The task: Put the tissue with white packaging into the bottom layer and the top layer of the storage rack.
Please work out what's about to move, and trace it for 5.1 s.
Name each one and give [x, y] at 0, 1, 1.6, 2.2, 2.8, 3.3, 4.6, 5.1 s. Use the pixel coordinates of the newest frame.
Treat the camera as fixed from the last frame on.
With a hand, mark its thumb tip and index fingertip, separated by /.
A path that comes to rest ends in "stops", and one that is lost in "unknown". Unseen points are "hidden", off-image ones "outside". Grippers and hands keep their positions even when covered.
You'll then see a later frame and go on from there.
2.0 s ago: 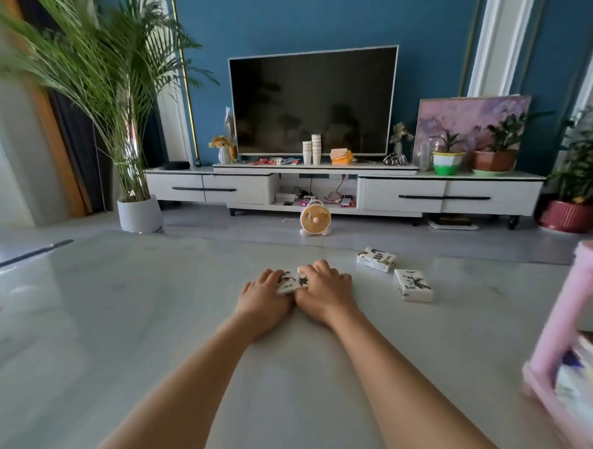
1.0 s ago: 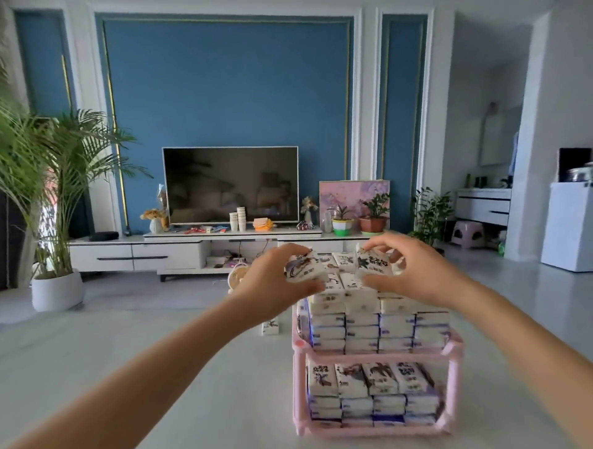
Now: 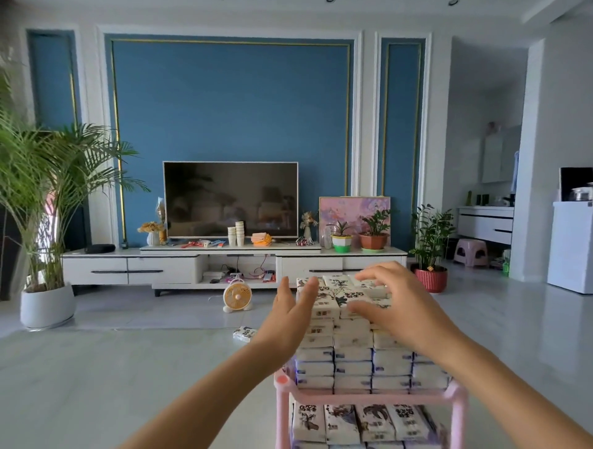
white printed tissue pack: [245, 333] [245, 333] [237, 335] [203, 358] outside outside [381, 299] [381, 299]
white printed tissue pack: hidden hidden hidden hidden outside outside [419, 299] [416, 300]
left hand: [317, 277]/[290, 269] [188, 376]/[179, 363] [189, 376]/[182, 370] [182, 373]/[178, 348] outside outside/[201, 434] [335, 269]/[313, 260] [296, 251]/[295, 272]
right hand: [342, 300]/[347, 272] [224, 353]/[237, 334] [234, 341]/[244, 334] [197, 364]/[205, 351] outside outside [419, 294]/[409, 279] [414, 258]/[408, 261]

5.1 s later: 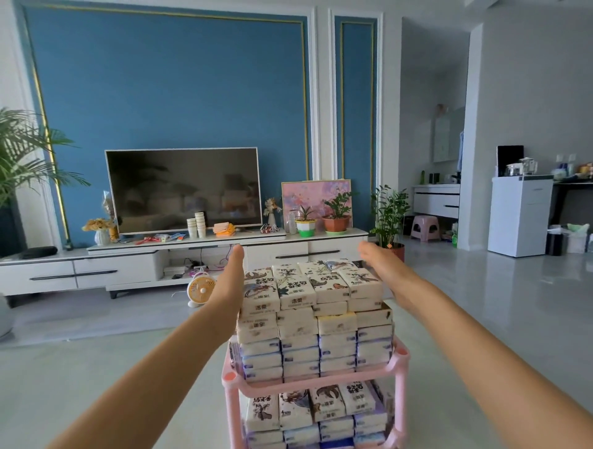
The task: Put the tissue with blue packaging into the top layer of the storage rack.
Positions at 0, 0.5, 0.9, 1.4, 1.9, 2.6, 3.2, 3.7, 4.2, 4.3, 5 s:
blue tissue pack: outside outside outside outside outside outside outside outside [200, 259] [224, 246] [254, 257]
blue tissue pack: outside outside outside outside outside outside outside [131, 432] [331, 220] [330, 227] [316, 252]
left hand: [238, 244]/[243, 265] [242, 253]/[251, 273] [232, 251]/[247, 274] [82, 431]/[89, 434] outside outside outside outside/[68, 406] [227, 265]/[206, 222] [248, 253]/[228, 216] [276, 256]/[272, 232]
right hand: [357, 242]/[354, 245] [343, 240]/[340, 252] [348, 228]/[348, 243] [226, 370]/[207, 377] outside outside outside outside/[144, 383] [329, 228]/[338, 201] [327, 233]/[333, 208] [331, 260]/[310, 240]

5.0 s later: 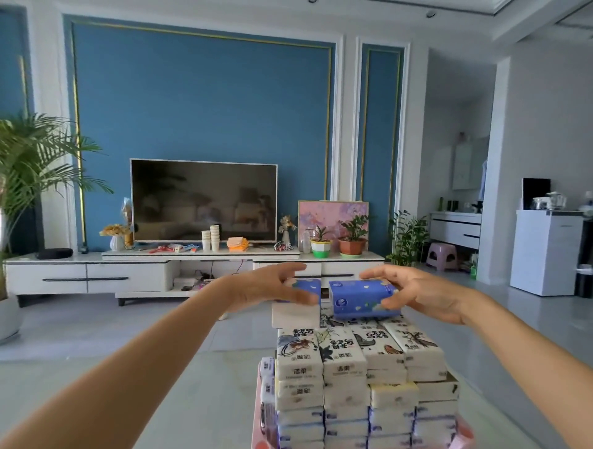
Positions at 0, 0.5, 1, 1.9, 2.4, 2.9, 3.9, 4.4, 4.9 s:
left hand: [320, 303]/[311, 269] [294, 265]/[297, 292] [284, 277]/[293, 297] [326, 372]/[293, 322] [348, 406]/[311, 338] [342, 385]/[315, 338] [345, 401]/[295, 332] [329, 400]/[312, 362] [339, 414]/[301, 354]
right hand: [384, 312]/[356, 283] [369, 306]/[348, 274] [388, 271]/[370, 301] [410, 291]/[393, 306] [421, 398]/[416, 305] [416, 394]/[408, 322] [418, 393]/[420, 314] [399, 407]/[406, 335] [418, 399]/[416, 339]

